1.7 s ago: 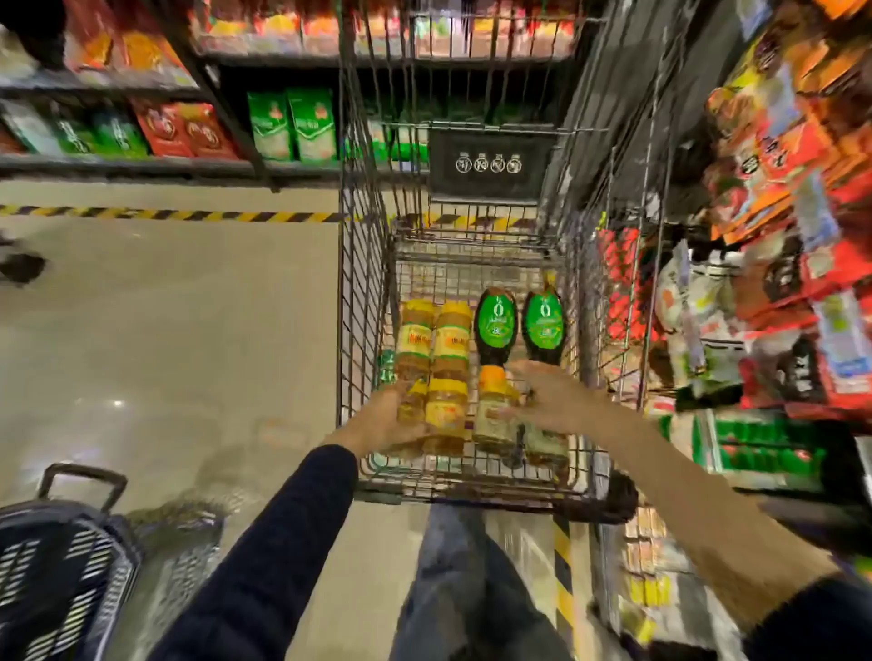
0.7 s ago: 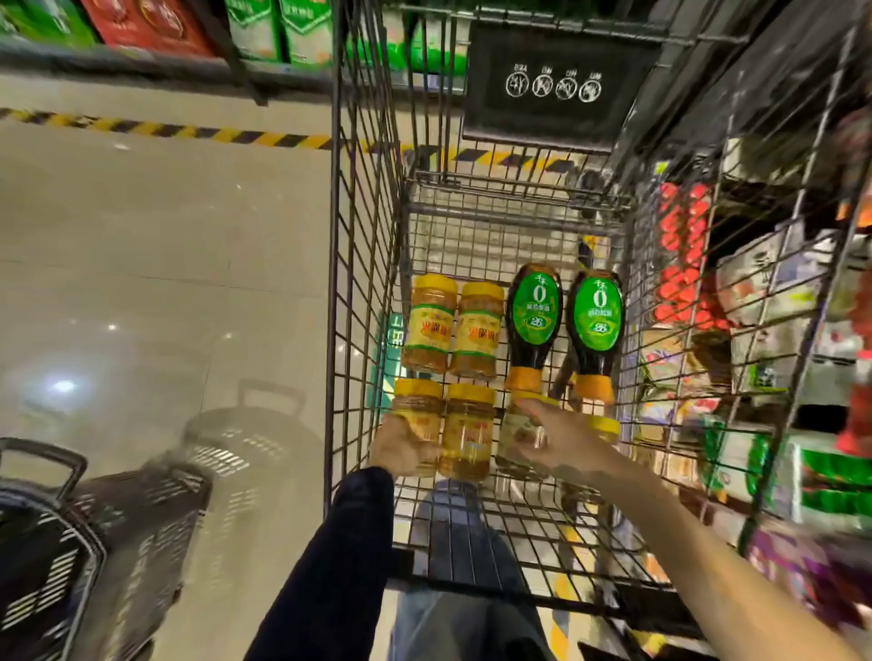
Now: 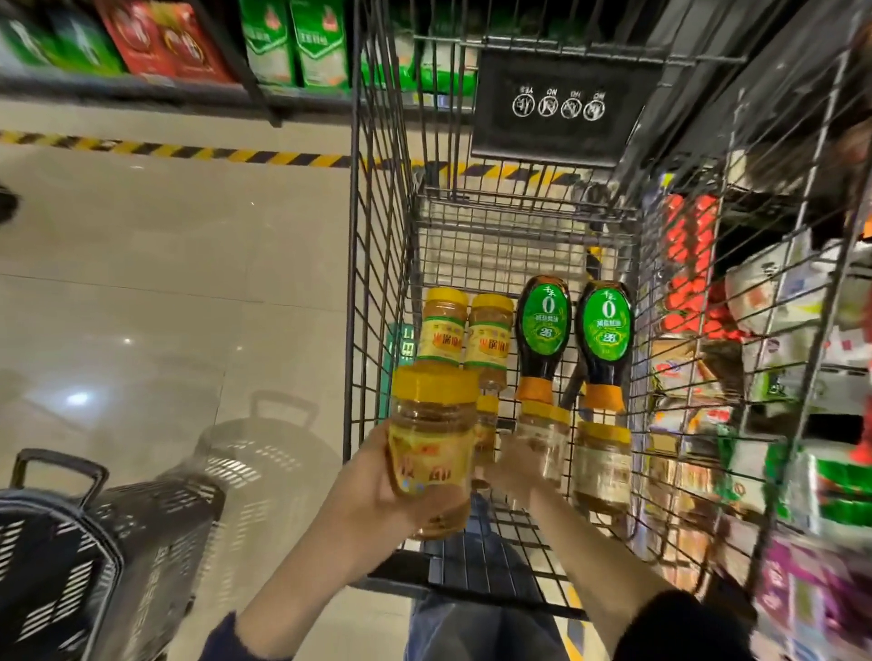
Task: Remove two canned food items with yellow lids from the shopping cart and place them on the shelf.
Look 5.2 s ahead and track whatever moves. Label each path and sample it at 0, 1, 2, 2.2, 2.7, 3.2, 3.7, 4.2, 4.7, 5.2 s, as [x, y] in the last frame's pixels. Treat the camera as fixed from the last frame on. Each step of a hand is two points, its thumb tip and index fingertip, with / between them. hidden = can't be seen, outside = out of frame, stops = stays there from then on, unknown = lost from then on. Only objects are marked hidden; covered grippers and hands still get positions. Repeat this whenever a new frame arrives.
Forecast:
yellow-lidded jar with yellow label: [432, 450] [406, 385] hidden hidden hidden hidden hidden hidden hidden hidden
yellow-lidded jar with yellow label: [482, 439] [523, 395] hidden hidden hidden hidden hidden hidden hidden hidden
left hand: [462, 503]/[443, 432] [470, 470]/[421, 382] unknown
right hand: [477, 464]/[489, 455] [507, 442]/[519, 401] unknown

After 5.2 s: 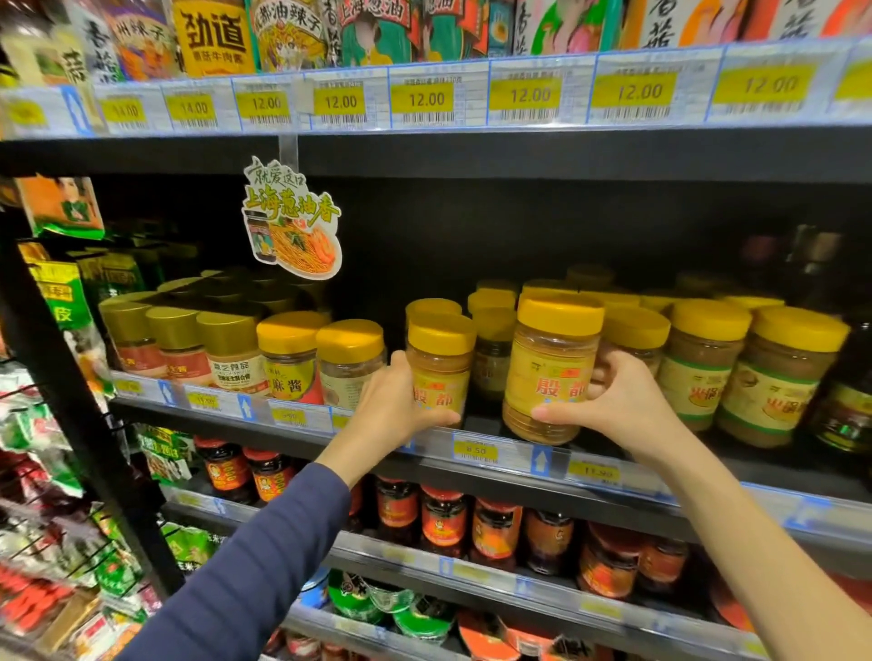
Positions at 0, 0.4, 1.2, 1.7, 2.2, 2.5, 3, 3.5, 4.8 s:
yellow-lidded jar with yellow label: [552, 368] [529, 371] [499, 378] [498, 377] [494, 377] [494, 377] hidden hidden hidden
left hand: [459, 413]/[419, 365] [455, 412]/[407, 372] [452, 410]/[399, 382] [446, 401]/[399, 379] [377, 416]/[357, 360] [175, 471]/[173, 401] outside outside outside
right hand: [533, 417]/[551, 350] [501, 415]/[535, 353] [469, 432]/[508, 387] [470, 431]/[498, 382] [519, 390]/[545, 352] [349, 465]/[369, 396] outside outside outside

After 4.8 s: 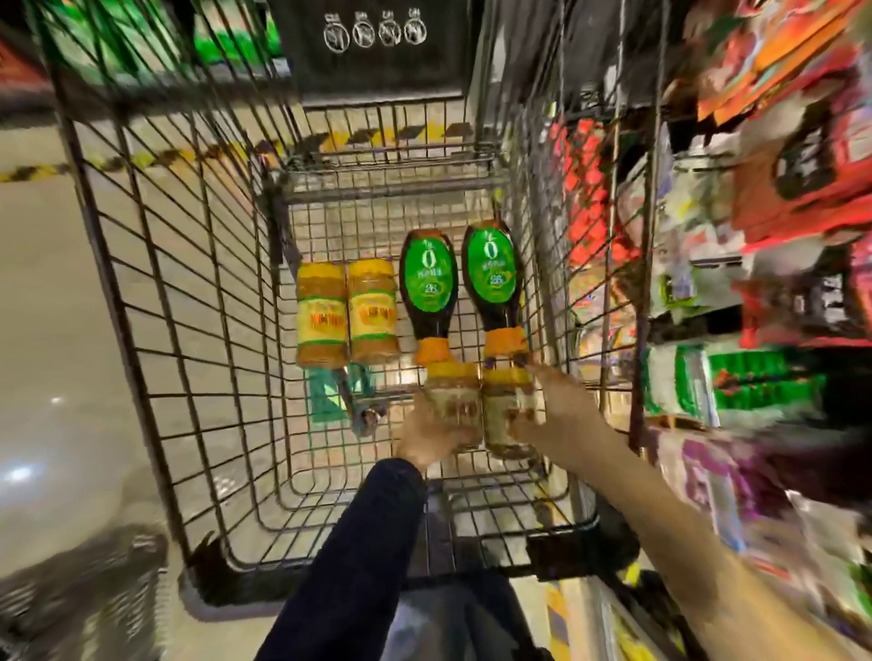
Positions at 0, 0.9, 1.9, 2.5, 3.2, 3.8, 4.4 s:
short yellow-lidded jar with cream label: [454, 405] [396, 403] [350, 350] hidden hidden hidden hidden
short yellow-lidded jar with cream label: [508, 412] [502, 413] [473, 366] hidden hidden hidden hidden
left hand: [482, 432]/[445, 401] [421, 443]/[388, 381] [380, 426]/[336, 332] unknown
right hand: [508, 416]/[515, 372] [507, 429]/[521, 403] [459, 411]/[471, 375] unknown

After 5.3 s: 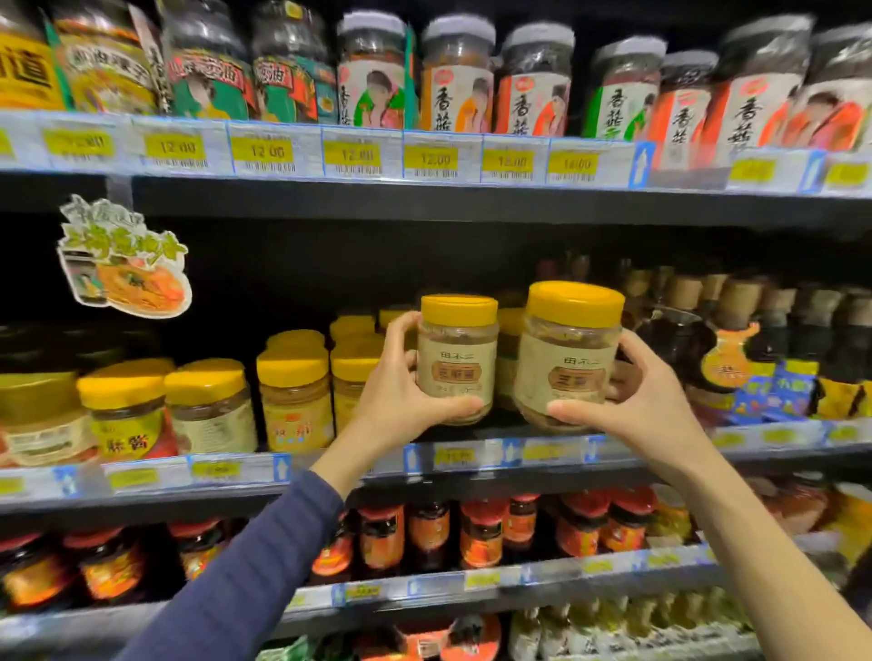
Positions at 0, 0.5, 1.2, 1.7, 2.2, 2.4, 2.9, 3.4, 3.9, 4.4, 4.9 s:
short yellow-lidded jar with cream label: [456, 360] [477, 371] [466, 393] [461, 393] [455, 394] [450, 395] [478, 392] stops
short yellow-lidded jar with cream label: [567, 357] [585, 345] [556, 366] [546, 376] [547, 376] [545, 376] [543, 373] [547, 374] [532, 370] [507, 394] [500, 395]
left hand: [482, 404]/[431, 313] [490, 413]/[430, 335] [472, 435]/[419, 358] [469, 438]/[423, 360] [463, 439]/[414, 373] [456, 436]/[404, 374] [474, 369]/[435, 316] [569, 350]/[524, 323] [555, 352]/[514, 320] [519, 380]/[489, 341] [510, 384]/[484, 332]
right hand: [551, 413]/[567, 330] [579, 402]/[570, 328] [558, 414]/[545, 347] [548, 420]/[533, 353] [549, 423]/[534, 358] [547, 424]/[532, 358] [537, 416]/[532, 348] [536, 418]/[538, 352] [554, 431]/[552, 355] [562, 476]/[554, 435] [567, 490]/[558, 443]

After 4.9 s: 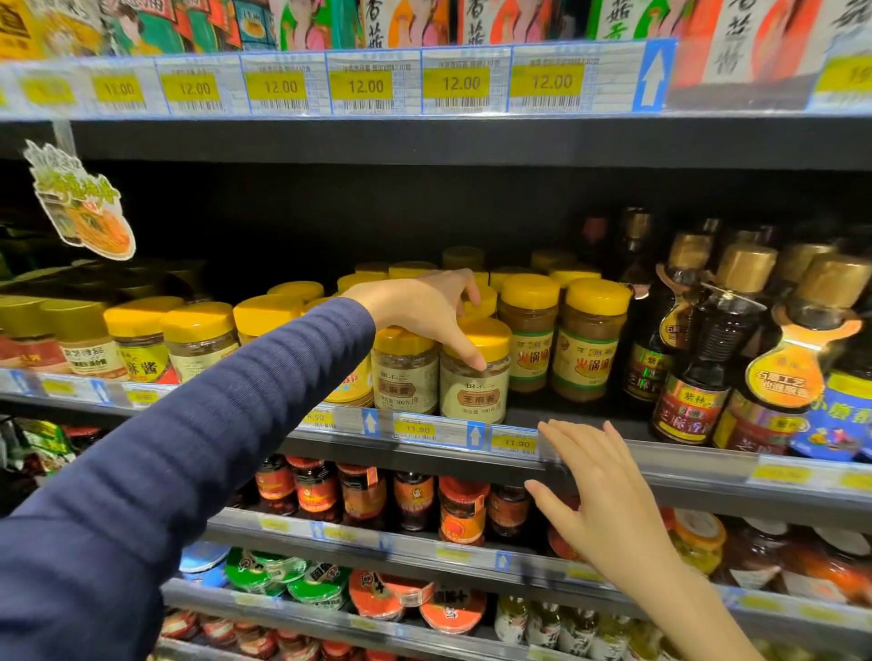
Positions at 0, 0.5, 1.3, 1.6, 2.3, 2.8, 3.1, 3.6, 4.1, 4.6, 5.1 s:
left hand: [487, 362]/[481, 299] [482, 342]/[476, 288] outside outside outside outside outside outside outside outside outside
right hand: [531, 489]/[541, 436] [533, 500]/[544, 436] outside outside outside outside outside outside outside outside outside

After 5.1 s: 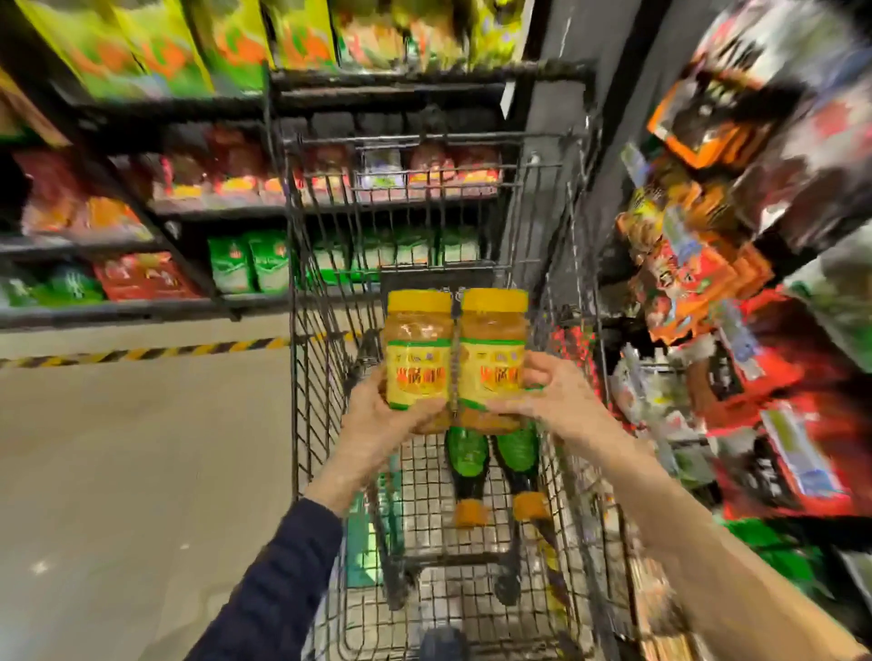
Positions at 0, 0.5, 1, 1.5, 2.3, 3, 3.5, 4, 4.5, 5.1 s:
yellow-lidded jar with green-edged label: [418, 360] [687, 280] hidden hidden hidden hidden hidden hidden hidden hidden
yellow-lidded jar with green-edged label: [492, 360] outside hidden hidden hidden hidden hidden hidden hidden hidden
left hand: [440, 407]/[421, 372] outside/[707, 303] unknown
right hand: [481, 415]/[491, 368] outside unknown

